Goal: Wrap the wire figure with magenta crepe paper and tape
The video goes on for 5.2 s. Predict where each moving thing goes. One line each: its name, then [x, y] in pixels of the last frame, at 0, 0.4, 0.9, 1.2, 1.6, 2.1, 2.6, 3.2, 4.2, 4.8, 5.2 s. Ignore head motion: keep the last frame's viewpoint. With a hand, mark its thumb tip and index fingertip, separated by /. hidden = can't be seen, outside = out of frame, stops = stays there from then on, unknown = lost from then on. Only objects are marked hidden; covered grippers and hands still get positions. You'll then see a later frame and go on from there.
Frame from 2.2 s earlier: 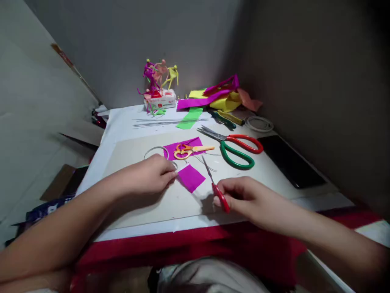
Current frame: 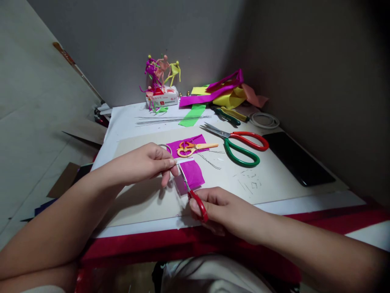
small red-handled scissors: [192, 195] [191, 193] [188, 191] [191, 192] [193, 193] [200, 193] [211, 220] [213, 209] [215, 203] [216, 188] [213, 191]
small magenta crepe paper square: [191, 177] [192, 176] [194, 175] [195, 177] [192, 184] [210, 180] [197, 189] [198, 189] [199, 191] [199, 186] [199, 186]
thin white tape roll: hidden hidden hidden hidden hidden [174, 166] [179, 173] [172, 189] [176, 184] stops
left hand: [179, 164]/[175, 180] [179, 164]/[173, 182] [181, 165]/[176, 180] [183, 167]/[176, 181] [182, 171]/[175, 184] [181, 168]/[175, 180] [188, 182]/[177, 193] [186, 203]/[174, 217] [181, 197]/[178, 210] [185, 201]/[178, 209] [185, 201]/[179, 210]
right hand: [186, 202]/[204, 219] [185, 202]/[202, 216] [183, 197]/[200, 216] [185, 199]/[203, 213] [187, 200]/[205, 214] [196, 198]/[208, 217] [216, 224]/[204, 211] [217, 217]/[209, 201] [221, 208]/[210, 198] [226, 190]/[226, 195] [229, 194]/[225, 198]

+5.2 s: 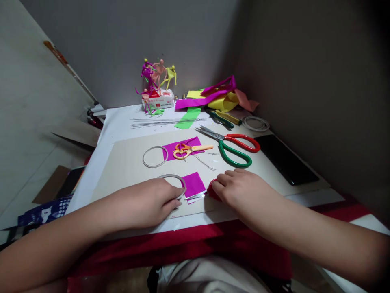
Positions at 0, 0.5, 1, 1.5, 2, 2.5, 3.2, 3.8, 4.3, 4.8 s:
small red-handled scissors: [209, 191] [201, 194] stops
small magenta crepe paper square: [194, 186] [190, 189] [193, 186] [192, 187] [192, 186] [192, 187] [193, 186] [188, 188] [186, 186] [185, 188]
thin white tape roll: [171, 186] [173, 172] [173, 171] [167, 172] [166, 170] [166, 169] [167, 167] stops
left hand: [181, 202]/[175, 211] [184, 186]/[185, 194] [183, 175]/[182, 192] [178, 179]/[169, 193] [180, 178]/[172, 188] [181, 180]/[172, 188] [179, 179]/[174, 187] [178, 180]/[174, 185] [178, 179]/[171, 183] [175, 181]/[171, 184]
right hand: [223, 194]/[220, 198] [189, 183]/[182, 179] [190, 166]/[191, 169] [197, 169]/[197, 173] [199, 169]/[200, 173] [198, 169]/[199, 173] [200, 165]/[203, 165] [197, 187]/[189, 185] [191, 190]/[193, 187] [182, 203]/[185, 179]

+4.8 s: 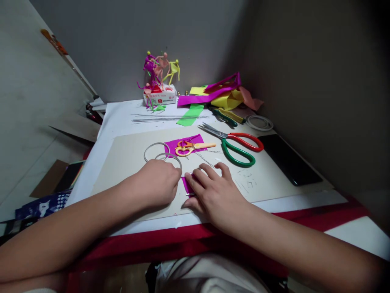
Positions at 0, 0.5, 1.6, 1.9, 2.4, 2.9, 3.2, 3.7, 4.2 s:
small red-handled scissors: [190, 195] [190, 195] [213, 193] [220, 195] [217, 188] [211, 198] [197, 200] stops
small magenta crepe paper square: [187, 186] [186, 185] [192, 186] [192, 184] [192, 174] [191, 170] [188, 170] [190, 172] [192, 172]
left hand: [177, 179]/[173, 182] [177, 179]/[172, 182] [177, 178]/[171, 182] [177, 177]/[171, 181] [179, 171]/[170, 179] [180, 166]/[170, 183] stops
right hand: [184, 201]/[187, 177] [179, 212]/[185, 176] [223, 193]/[214, 191] [235, 197]/[224, 197] [227, 192]/[228, 193] [207, 214]/[221, 218] [191, 215]/[209, 223] [190, 213]/[207, 220] [190, 213]/[205, 221]

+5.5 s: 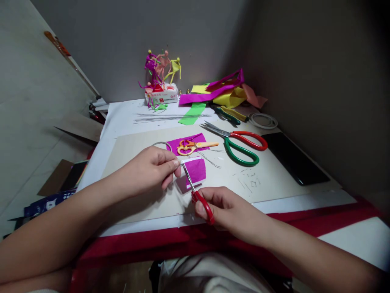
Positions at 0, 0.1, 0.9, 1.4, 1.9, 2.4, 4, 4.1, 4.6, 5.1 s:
small red-handled scissors: [196, 195] [196, 194] [195, 191] [194, 189] [194, 188] [202, 189] [230, 177] [231, 174] stops
small magenta crepe paper square: [194, 172] [194, 172] [197, 172] [193, 177] [190, 180] [192, 180] [192, 180] [192, 180] [189, 177] [192, 174]
thin white tape roll: hidden hidden hidden [175, 164] [177, 165] [176, 160] [159, 146] stops
left hand: [182, 163]/[182, 178] [183, 163]/[182, 178] [186, 168]/[181, 183] [184, 169]/[177, 182] [185, 169]/[176, 181] [181, 163]/[172, 177] [181, 190]/[188, 178] [180, 189]/[188, 177] [181, 172]/[188, 159] [193, 169]/[186, 186]
right hand: [190, 209]/[207, 217] [190, 207]/[207, 216] [191, 200]/[206, 215] [190, 197]/[202, 210] [190, 191]/[204, 210] [198, 195]/[213, 210] [236, 170]/[237, 177] [217, 167]/[219, 172] [197, 166]/[195, 168] [198, 160]/[197, 154]

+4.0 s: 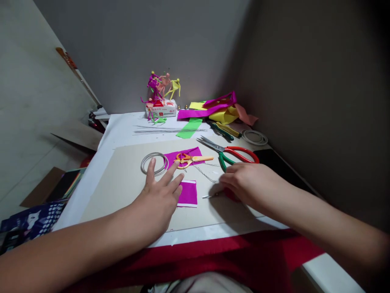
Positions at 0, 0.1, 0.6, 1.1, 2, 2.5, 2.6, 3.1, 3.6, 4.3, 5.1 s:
small magenta crepe paper square: [187, 194] [187, 194] [185, 191] [188, 189] [192, 199] [193, 205] [193, 208] [191, 212] [193, 205] [176, 163] [180, 164]
white tape backing strip: hidden hidden hidden hidden hidden hidden hidden hidden hidden [201, 163] [193, 199]
left hand: [176, 204]/[183, 191] [175, 203]/[183, 191] [177, 186]/[184, 173] [189, 183]/[181, 201] [190, 189]/[182, 201] unknown
right hand: [230, 185]/[231, 192] [212, 181]/[213, 187] [193, 180]/[190, 182] [194, 175]/[193, 169] [193, 182]/[190, 186] [196, 191]/[194, 194] [197, 192]/[195, 196] [194, 193]/[195, 197] [198, 187]/[196, 190] [210, 159]/[206, 161] [204, 159]/[204, 159]

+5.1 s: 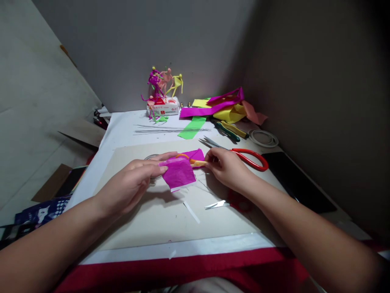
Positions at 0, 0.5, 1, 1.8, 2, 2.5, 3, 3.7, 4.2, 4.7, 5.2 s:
small magenta crepe paper square: [179, 173] [175, 167] [184, 179] [183, 196] [182, 193] [188, 191] [199, 221] [188, 205] [184, 204] [184, 204] [187, 196]
wire figure with magenta-wrapped arms: [201, 167] [184, 189] [199, 156] [192, 168] [192, 169] [192, 169] [188, 199] [168, 167] [169, 170] [167, 181] [166, 178]
left hand: [169, 166]/[184, 168] [165, 160]/[179, 159] [173, 174]/[176, 177] [178, 187]/[175, 193] [180, 187]/[178, 194] [179, 194]/[189, 184] [190, 186]/[183, 229] [174, 161]/[178, 192] [178, 165]/[178, 194] [183, 181]/[170, 208] [181, 177]/[164, 206]
right hand: [207, 163]/[207, 163] [196, 180]/[195, 174] [200, 169]/[203, 167] [190, 204]/[192, 199] [186, 200]/[192, 201] [191, 189]/[193, 191] [208, 222]/[215, 225] [204, 204]/[196, 204] [198, 200]/[188, 203] [198, 204]/[187, 205] [202, 197]/[192, 198]

